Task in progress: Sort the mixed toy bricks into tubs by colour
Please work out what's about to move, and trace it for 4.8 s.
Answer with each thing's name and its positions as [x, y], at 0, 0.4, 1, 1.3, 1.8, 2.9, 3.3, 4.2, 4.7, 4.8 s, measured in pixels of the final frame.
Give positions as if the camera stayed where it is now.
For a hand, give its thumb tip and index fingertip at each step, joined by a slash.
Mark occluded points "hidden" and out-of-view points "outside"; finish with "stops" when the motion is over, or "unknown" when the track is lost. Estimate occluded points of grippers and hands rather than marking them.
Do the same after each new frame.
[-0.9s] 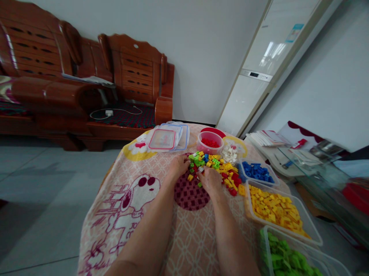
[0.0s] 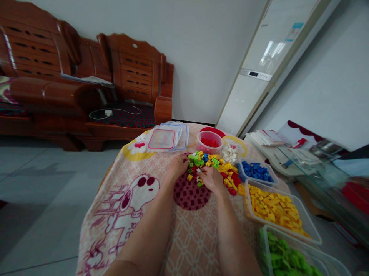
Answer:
small white brick: [199, 170] [205, 167] [235, 156] hidden hidden hidden hidden hidden hidden hidden
small white brick: hidden hidden hidden hidden hidden [199, 175] [202, 173] [211, 169] [229, 160] hidden
right hand: [198, 172]/[199, 174] [208, 166]/[205, 168] [233, 160]/[236, 156] [223, 161]/[222, 159] [201, 178]/[197, 178] [200, 175]/[199, 178] [199, 177]/[196, 179] [211, 166]/[211, 167] [231, 161]/[232, 158] [226, 161]/[226, 160]

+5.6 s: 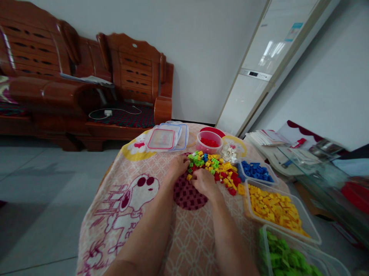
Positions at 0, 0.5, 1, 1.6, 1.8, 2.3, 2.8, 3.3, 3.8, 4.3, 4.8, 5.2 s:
small white brick: [205, 175] [213, 169] [229, 161] hidden hidden hidden hidden hidden hidden hidden hidden hidden
small white brick: hidden hidden [208, 182] [208, 182] [208, 181] [216, 171] [224, 170] [228, 163] hidden hidden hidden hidden
right hand: [194, 180]/[193, 181] [212, 169]/[213, 171] [230, 161]/[231, 158] [212, 181]/[209, 183] [208, 184]/[207, 183] [216, 172]/[215, 171] [223, 172]/[223, 170] [229, 165]/[228, 162] [223, 170]/[220, 170] unknown

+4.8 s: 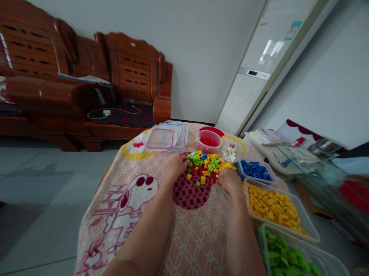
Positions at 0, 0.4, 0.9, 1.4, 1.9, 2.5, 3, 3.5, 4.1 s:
small white brick: hidden hidden [217, 177] [217, 177] [217, 177] [224, 170] [229, 163] hidden hidden
right hand: [222, 179]/[221, 178] [221, 179]/[219, 178] [230, 161]/[230, 161] [234, 164]/[232, 162] [224, 173]/[222, 176] [220, 174]/[223, 174] [229, 164]/[229, 162] [233, 159]/[234, 154] [234, 163]/[231, 159]

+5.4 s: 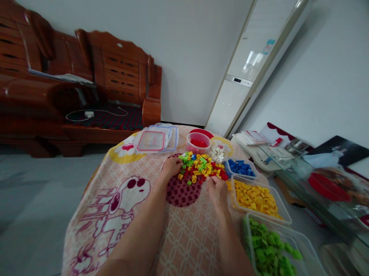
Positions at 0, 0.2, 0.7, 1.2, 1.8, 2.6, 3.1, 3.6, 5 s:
clear tub of green bricks: [279, 248] [279, 248] [279, 248] [279, 248] [278, 252] [285, 257] [268, 246] stops
clear tub of yellow bricks: [258, 199] [258, 199] [258, 199] [258, 199] [258, 199] [258, 199] [258, 199] [247, 195] [249, 194]
left hand: [181, 165]/[183, 167] [181, 165]/[183, 167] [181, 164]/[182, 167] [181, 163]/[182, 166] [182, 163]/[183, 167] [181, 163]/[183, 165] [182, 163]/[183, 165] [181, 163]/[182, 164] [205, 171]/[208, 168]
right hand: [209, 177]/[208, 186] [212, 185]/[211, 194] [213, 186]/[210, 194] [255, 196]/[254, 191] [279, 208]/[276, 206] [261, 257]/[257, 256] [243, 245]/[239, 252] [246, 193]/[248, 202] [249, 196]/[248, 204]

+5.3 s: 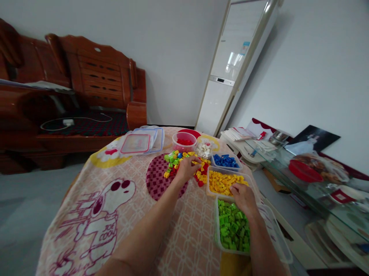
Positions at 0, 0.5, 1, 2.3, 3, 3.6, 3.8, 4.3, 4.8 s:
small yellow brick: [199, 162] [208, 168] hidden hidden hidden hidden hidden hidden hidden
small yellow brick: hidden hidden hidden hidden [194, 166] [217, 175] hidden hidden hidden
left hand: [200, 166]/[201, 164] [207, 173]/[211, 169] [190, 170]/[193, 167] [202, 172]/[206, 170] [193, 169]/[195, 167] [215, 179]/[218, 177] [211, 176]/[214, 174] [194, 175]/[199, 173] [193, 177]/[198, 174]

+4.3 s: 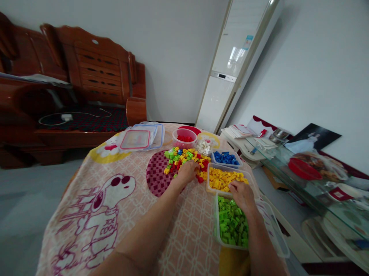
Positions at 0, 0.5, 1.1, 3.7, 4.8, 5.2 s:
small yellow brick: hidden hidden [197, 173] hidden [203, 164] [214, 171]

